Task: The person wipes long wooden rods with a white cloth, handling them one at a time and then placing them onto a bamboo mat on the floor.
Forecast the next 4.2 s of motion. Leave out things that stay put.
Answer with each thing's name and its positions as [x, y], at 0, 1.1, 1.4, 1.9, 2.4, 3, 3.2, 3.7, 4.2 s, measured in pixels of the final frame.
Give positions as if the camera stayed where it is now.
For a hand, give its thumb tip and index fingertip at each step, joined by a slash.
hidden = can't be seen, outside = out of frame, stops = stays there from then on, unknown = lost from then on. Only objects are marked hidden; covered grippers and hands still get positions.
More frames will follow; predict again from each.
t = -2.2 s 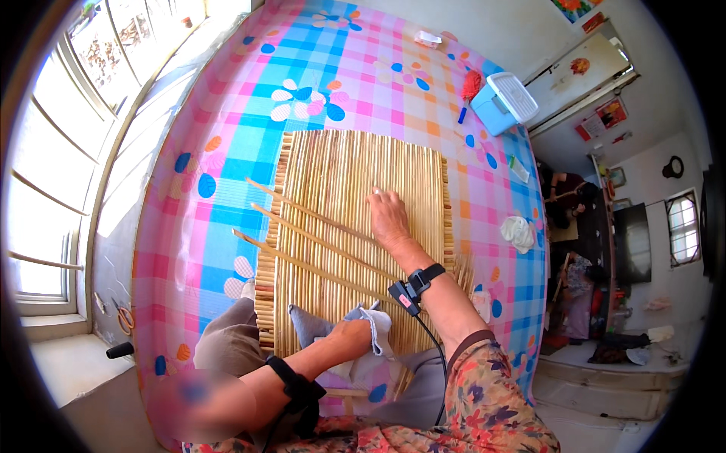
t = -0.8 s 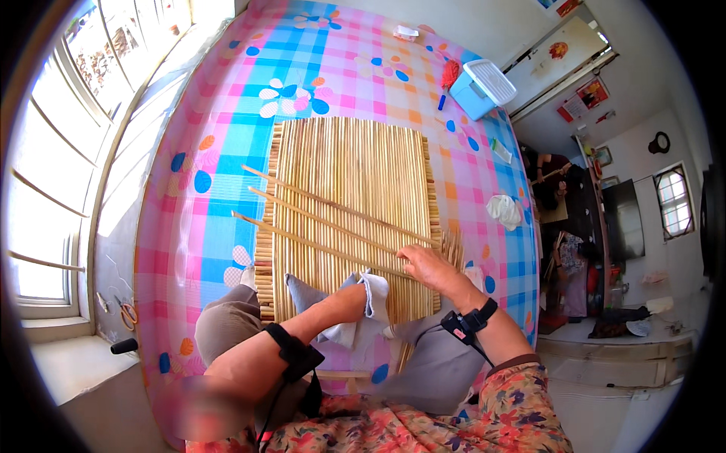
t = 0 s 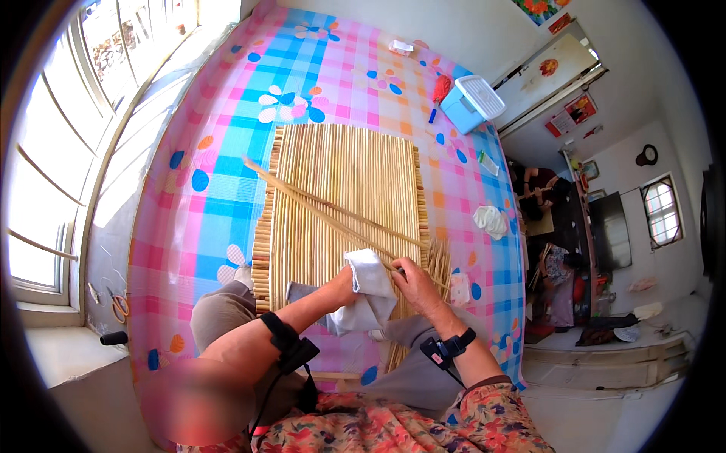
white cloth: [365, 292] [270, 216] [251, 224] [246, 302] [287, 337] [259, 306] stops
long wooden rod: [323, 216] [308, 273] [321, 322] [344, 262] [231, 264] [227, 247] [229, 251] stops
left hand: [372, 286]/[382, 274] [246, 184]/[264, 184] [208, 186]/[230, 183] [215, 275]/[249, 262] [268, 321]/[278, 306] [242, 279]/[261, 280] [240, 275]/[259, 275] [240, 292]/[251, 283] [245, 288]/[255, 276]
right hand: [395, 272]/[395, 265] [379, 363]/[376, 358] [412, 404]/[411, 396] [395, 381]/[395, 373] [304, 362]/[294, 371] [345, 317]/[341, 308] [351, 291]/[346, 275] stops

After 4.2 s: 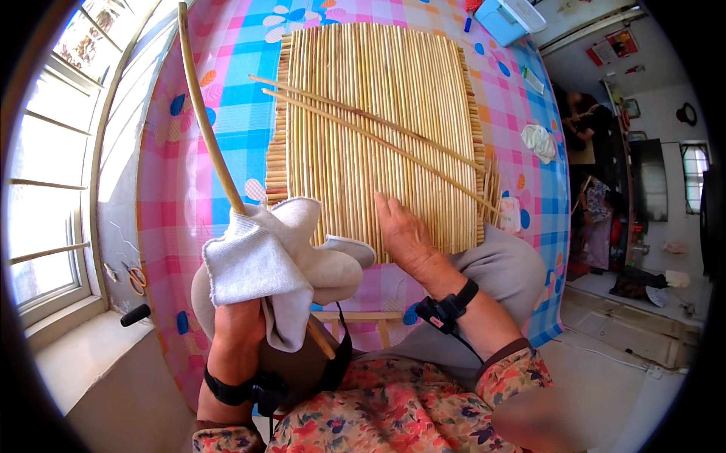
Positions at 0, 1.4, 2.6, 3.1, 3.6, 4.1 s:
white cloth: [276, 263] hidden [279, 264] [282, 260] [278, 234] [275, 200]
long wooden rod: [233, 197] hidden [240, 197] [246, 192] [228, 190] [270, 218]
right hand: [391, 218]/[384, 198] [389, 228]/[381, 203] [390, 214]/[382, 192] [390, 210]/[381, 192] [336, 283]/[339, 273] [369, 313]/[376, 303]

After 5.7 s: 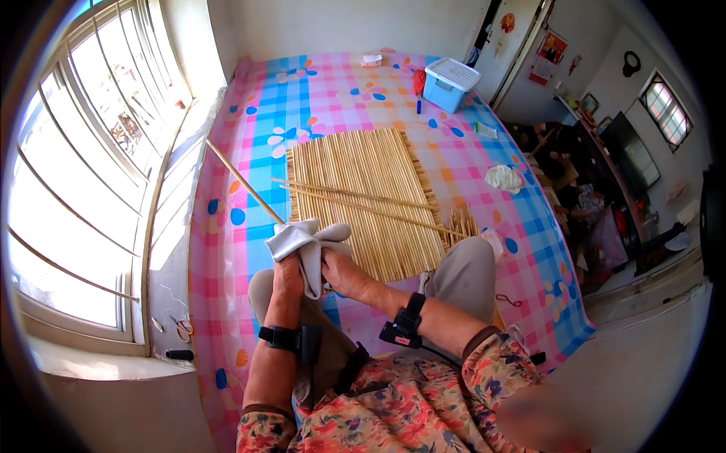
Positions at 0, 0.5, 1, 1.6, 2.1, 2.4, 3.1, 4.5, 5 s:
white cloth: [306, 246] [304, 244] [284, 243] [286, 243] [308, 246] [305, 249] [309, 256] [324, 256] [324, 255]
long wooden rod: [273, 216] [335, 269] [437, 226] [389, 185] [288, 219] [287, 232] [290, 229] [309, 226] [308, 225]
left hand: [288, 229]/[313, 225] [276, 227]/[299, 223] [254, 229]/[266, 219] [255, 231]/[269, 221] [295, 226]/[316, 226] [290, 228]/[312, 229] [296, 240]/[303, 238] [320, 246]/[321, 242] [318, 245]/[321, 242]
right hand: [313, 258]/[313, 255] [411, 316]/[415, 315] [498, 316]/[494, 319] [442, 271]/[432, 275] [340, 287]/[343, 291] [350, 285]/[351, 281] [368, 184]/[366, 183] [361, 184]/[361, 183] [362, 178]/[359, 179]

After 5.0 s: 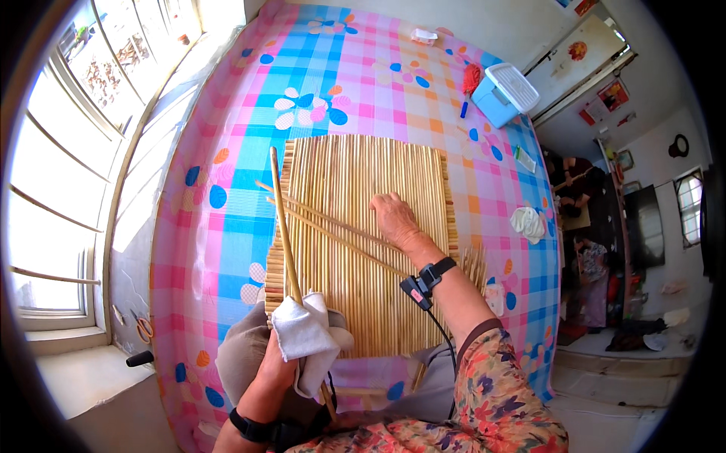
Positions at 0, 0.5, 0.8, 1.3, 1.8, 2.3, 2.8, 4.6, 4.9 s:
right hand: [380, 207]/[376, 206] [396, 203]/[380, 196] [394, 211]/[377, 202] [383, 238]/[374, 214] [393, 219]/[379, 208] [398, 212]/[382, 202] [398, 211]/[383, 202] stops

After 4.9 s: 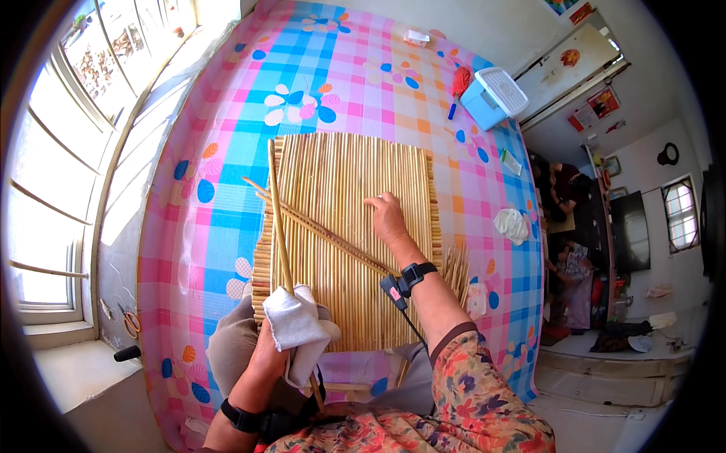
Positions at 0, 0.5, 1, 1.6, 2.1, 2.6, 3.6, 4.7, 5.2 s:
right hand: [379, 205]/[368, 200] [381, 200]/[371, 198] [387, 190]/[381, 185] [391, 190]/[390, 175] [399, 178]/[398, 164] [409, 167]/[406, 150] [338, 152]/[326, 140] [362, 182]/[342, 166] [380, 199]/[360, 185]

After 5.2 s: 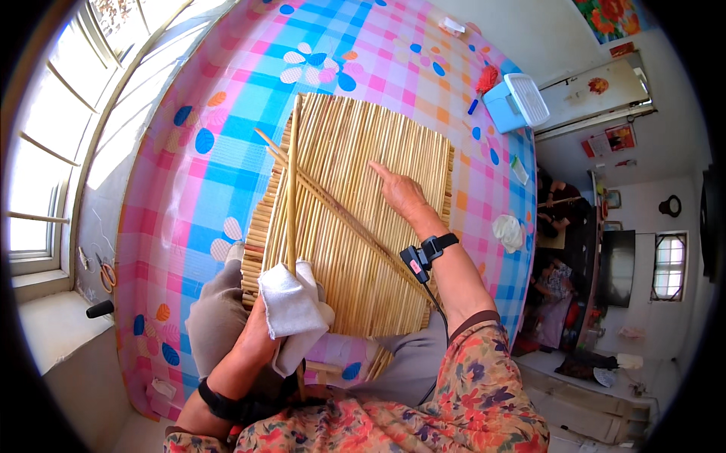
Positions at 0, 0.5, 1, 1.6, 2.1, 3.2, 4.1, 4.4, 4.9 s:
white cloth: [294, 306] [294, 308] [294, 305] [296, 306] [296, 306] [293, 303] [296, 298] [283, 291] [317, 353]
long wooden rod: [292, 249] [290, 251] [290, 251] [293, 250] [291, 251] [288, 251] [288, 247] [270, 249] [281, 314]
left hand: [292, 298]/[295, 279] [298, 301]/[300, 285] [296, 301]/[297, 284] [291, 294]/[296, 278] [295, 297]/[297, 281] [296, 297]/[299, 282] [298, 293]/[299, 276] [285, 276]/[291, 263] [293, 339]/[309, 325]
right hand: [392, 181]/[373, 162] [394, 200]/[377, 181] [394, 202]/[380, 182] [393, 205]/[382, 189] [396, 201]/[382, 187] [420, 172]/[413, 159] [358, 220]/[350, 212] [334, 323]/[339, 311] [312, 395]/[316, 387]

